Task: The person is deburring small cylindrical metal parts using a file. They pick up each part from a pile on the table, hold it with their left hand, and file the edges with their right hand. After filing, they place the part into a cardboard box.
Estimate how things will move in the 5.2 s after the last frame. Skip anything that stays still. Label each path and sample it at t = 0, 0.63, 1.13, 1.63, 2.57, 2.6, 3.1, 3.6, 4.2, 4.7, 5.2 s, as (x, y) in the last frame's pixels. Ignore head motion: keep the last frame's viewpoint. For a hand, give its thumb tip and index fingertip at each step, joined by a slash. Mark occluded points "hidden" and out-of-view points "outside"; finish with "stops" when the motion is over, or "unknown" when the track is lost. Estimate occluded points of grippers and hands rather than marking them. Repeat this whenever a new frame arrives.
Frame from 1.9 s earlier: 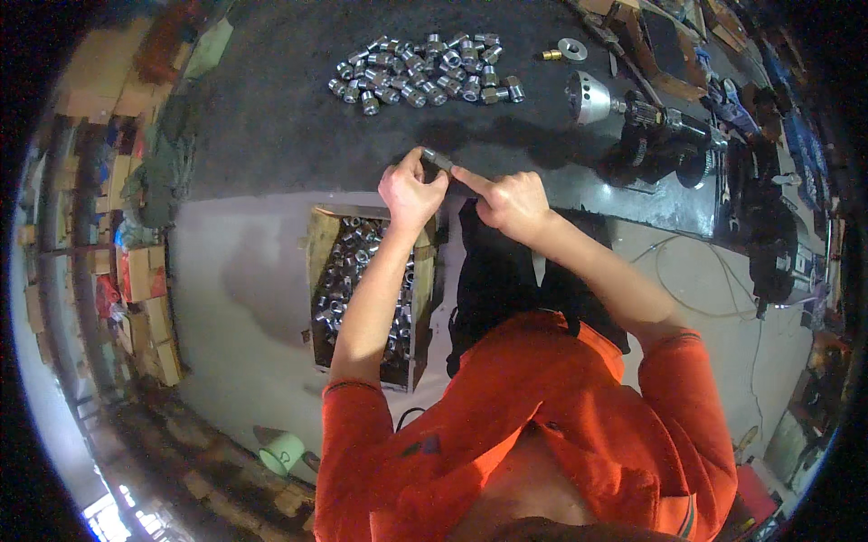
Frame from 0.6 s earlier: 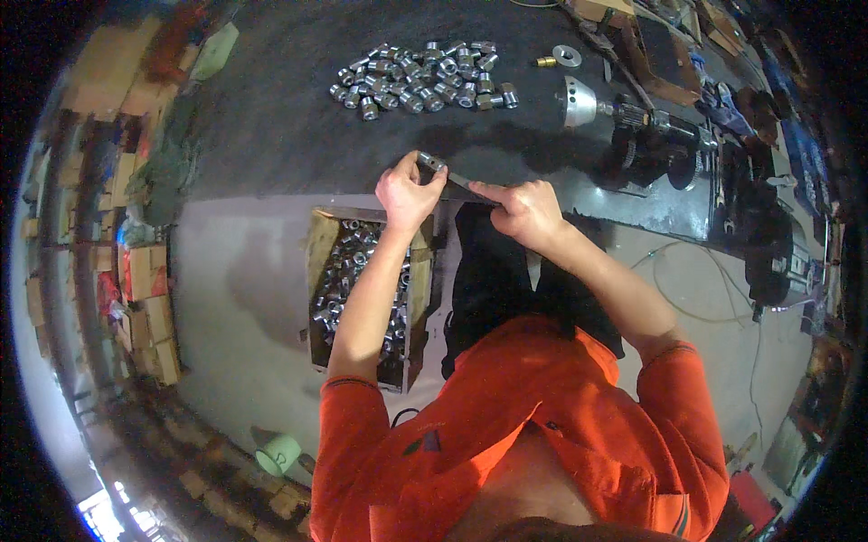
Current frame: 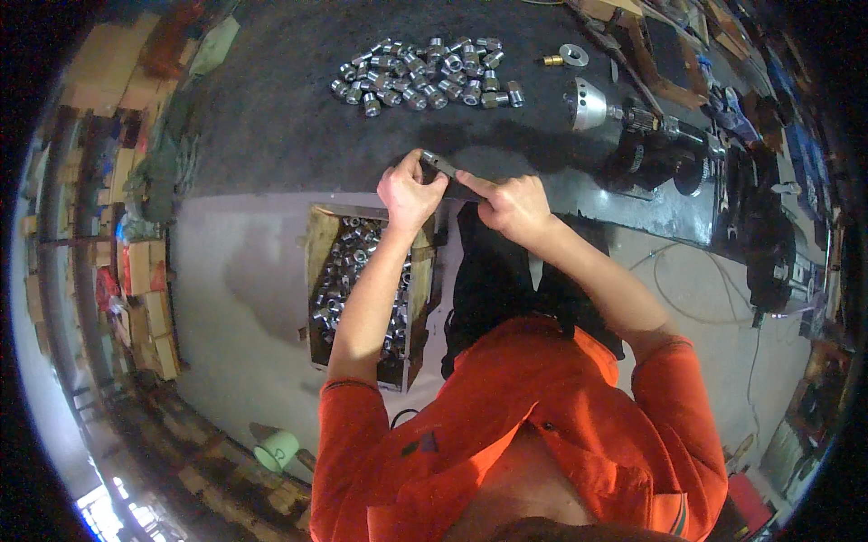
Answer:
flat metal hand file: (460, 175) (457, 170) (447, 164) (471, 174) (490, 155) (488, 154) (487, 171) (497, 166) (520, 135) (524, 141) (532, 136)
chrome metal fitting: (431, 159) (431, 157) (430, 157) (431, 156) (376, 103) (371, 95) (402, 33) hidden hidden hidden hidden
chrome metal fitting: hidden hidden hidden hidden hidden hidden hidden hidden hidden (351, 234) (377, 203)
left hand: (442, 169)/(423, 165) (442, 167)/(422, 165) (443, 167)/(424, 165) (443, 166)/(422, 164) (392, 118)/(372, 104) (387, 110)/(369, 97) (415, 39)/(393, 36) (380, 59)/(359, 50) (366, 256)/(353, 249) (371, 249)/(358, 245) (377, 215)/(370, 197)
right hand: (480, 200)/(457, 170) (477, 194)/(457, 165) (471, 192)/(449, 162) (495, 193)/(471, 166) (516, 187)/(488, 148) (516, 187)/(487, 149) (516, 194)/(486, 174) (521, 188)/(494, 165) (528, 164)/(529, 156) (529, 170)/(533, 165) (539, 156)/(534, 150)

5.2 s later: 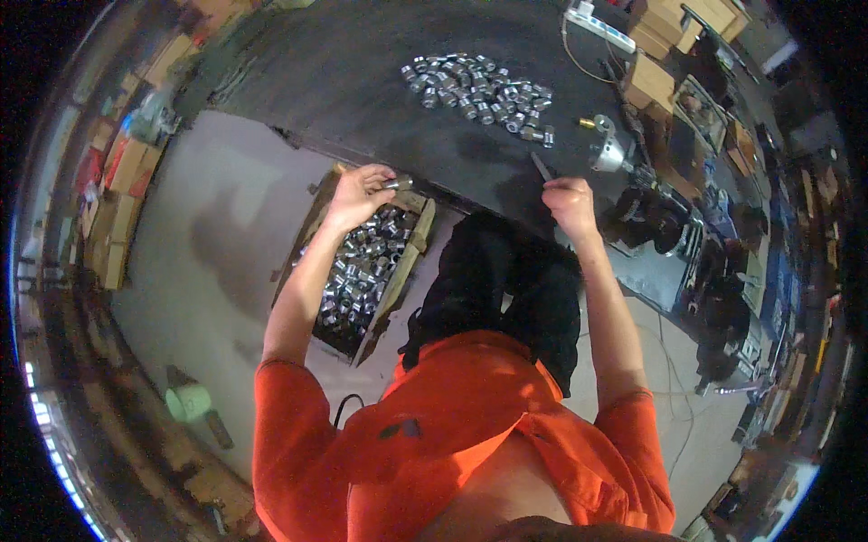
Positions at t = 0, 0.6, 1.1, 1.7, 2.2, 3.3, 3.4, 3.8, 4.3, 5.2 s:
flat metal hand file: (547, 176) (541, 185) (520, 191) (480, 184) (480, 179) (482, 184) (477, 177) (470, 166) (473, 174) (474, 175)
chrome metal fitting: (397, 183) (464, 167) stops
left hand: (393, 193)/(392, 176) (453, 171)/(462, 156) (471, 178)/(453, 154) stops
right hand: (547, 194)/(544, 189) (541, 211)/(538, 187) (517, 215)/(510, 169) (490, 226)/(481, 178) (493, 215)/(479, 172) (488, 214)/(476, 173) (489, 214)/(477, 173) (483, 203)/(472, 163) (482, 211)/(473, 169) (484, 211)/(474, 171)

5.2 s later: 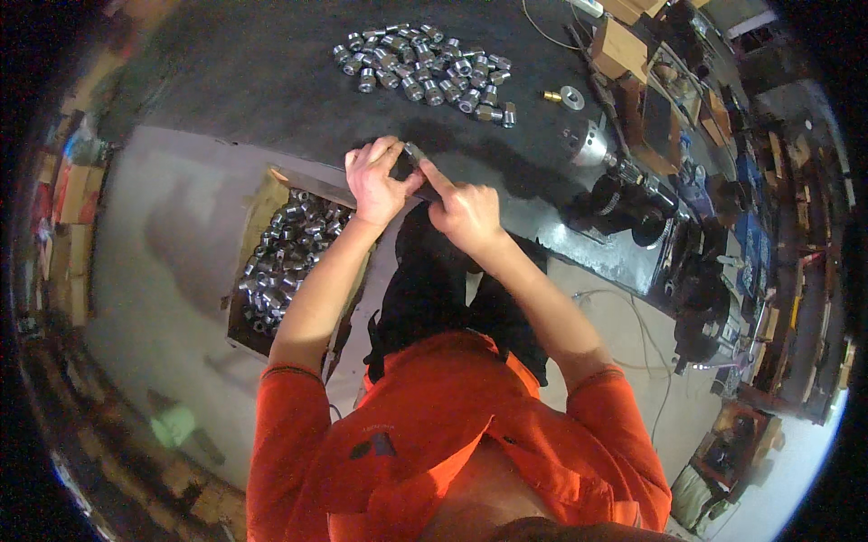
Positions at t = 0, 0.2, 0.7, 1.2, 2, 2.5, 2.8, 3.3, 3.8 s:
flat metal hand file: (426, 165) (427, 165) (453, 186) (496, 165) (492, 172) (498, 169) (498, 165) stops
chrome metal fitting: (412, 153) (414, 155) (414, 154) (410, 136) (444, 32) hidden hidden hidden hidden
left hand: (419, 173)/(404, 147) (418, 173)/(403, 147) (417, 167)/(403, 145) (408, 152)/(400, 123) (455, 39)/(429, 32) (420, 40)/(397, 37) (288, 194)/(287, 187) (324, 209)/(303, 203) (299, 188)/(311, 185)
right hand: (440, 205)/(426, 161) (441, 205)/(425, 162) (471, 221)/(453, 180) (503, 208)/(497, 161) (492, 212)/(493, 161) (499, 211)/(498, 160) (505, 207)/(499, 158) stops

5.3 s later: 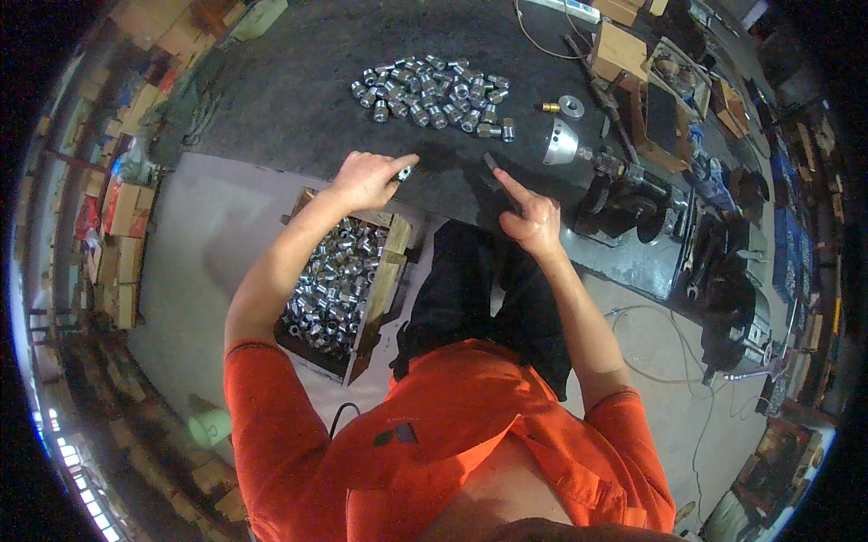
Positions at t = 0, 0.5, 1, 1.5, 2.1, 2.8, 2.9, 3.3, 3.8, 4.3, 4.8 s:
flat metal hand file: (500, 176) (499, 178) (464, 183) (441, 177) (442, 179) (450, 182) (449, 182) (444, 175) (441, 178) (444, 177) (505, 176)
chrome metal fitting: (403, 172) (425, 171) (433, 170) stops
left hand: (393, 181)/(412, 157) (425, 186)/(420, 157) (437, 183)/(425, 155) stops
right hand: (508, 216)/(500, 171) (510, 217)/(500, 172) (480, 223)/(464, 181) (457, 217)/(445, 177) (461, 218)/(443, 180) (469, 220)/(451, 184) (470, 217)/(450, 182) (469, 218)/(450, 182) (459, 209)/(440, 172) (464, 215)/(449, 177) (515, 216)/(503, 174)

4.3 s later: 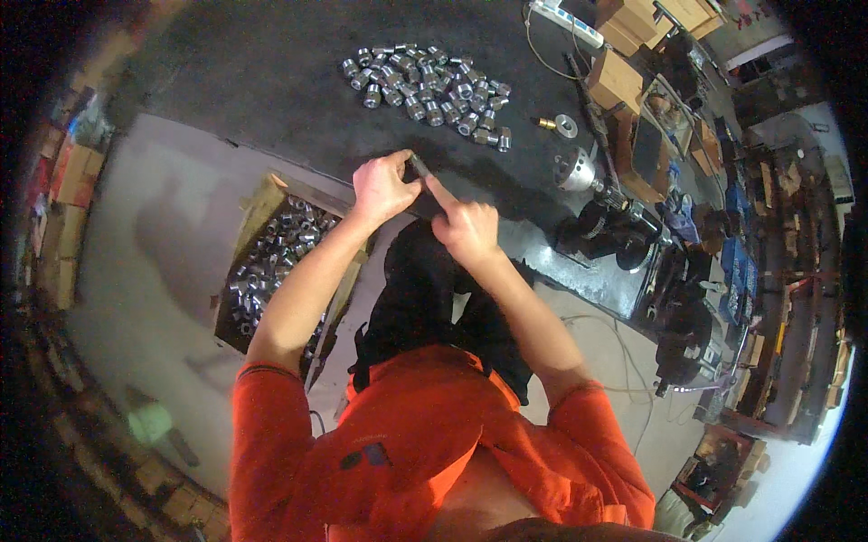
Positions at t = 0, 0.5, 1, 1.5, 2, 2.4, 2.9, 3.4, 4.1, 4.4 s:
flat metal hand file: (429, 178) (493, 186) (491, 187) (487, 187) (494, 186) (511, 183) stops
chrome metal fitting: (415, 167) (418, 169) (415, 167) (434, 61) hidden hidden hidden hidden hidden hidden
chrome metal fitting: hidden hidden hidden hidden hidden hidden hidden hidden (296, 229) (353, 181)
left hand: (420, 181)/(411, 154) (422, 181)/(411, 158) (417, 180)/(408, 150) (430, 77)/(427, 54) (395, 129)/(379, 99) (426, 240)/(428, 221) (442, 277)/(447, 263) (361, 249)/(349, 251) (302, 236)/(297, 220) (346, 193)/(350, 159)
right hand: (444, 220)/(434, 179) (497, 227)/(493, 184) (492, 230)/(493, 185) (487, 231)/(491, 184) (497, 228)/(496, 184) (510, 224)/(513, 183) stops

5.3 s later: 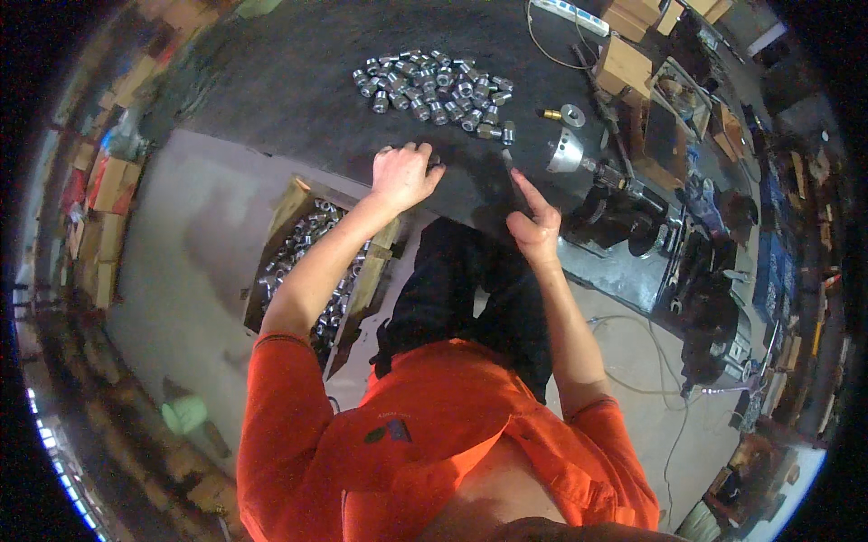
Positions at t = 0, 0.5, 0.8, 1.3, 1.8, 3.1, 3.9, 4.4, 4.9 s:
flat metal hand file: (514, 173) (490, 179) (448, 172) (446, 168) (446, 169) (445, 169) (443, 168) (505, 178) (499, 182)
chrome metal fitting: (433, 160) (433, 159) (434, 160) (435, 160) (433, 161) (433, 160) (432, 158) (426, 156) (421, 106)
left hand: (442, 174)/(425, 150) (435, 173)/(425, 146) (436, 175)/(429, 148) (438, 175)/(432, 150) (438, 174)/(430, 149) (436, 173)/(428, 148) (436, 171)/(426, 147) (432, 169)/(421, 144) (428, 122)/(414, 109)
right hand: (517, 215)/(519, 174) (498, 220)/(491, 179) (460, 210)/(451, 171) (461, 203)/(446, 167) (467, 205)/(451, 170) (462, 205)/(447, 169) (458, 202)/(446, 167) (512, 216)/(504, 175) (509, 221)/(501, 179)

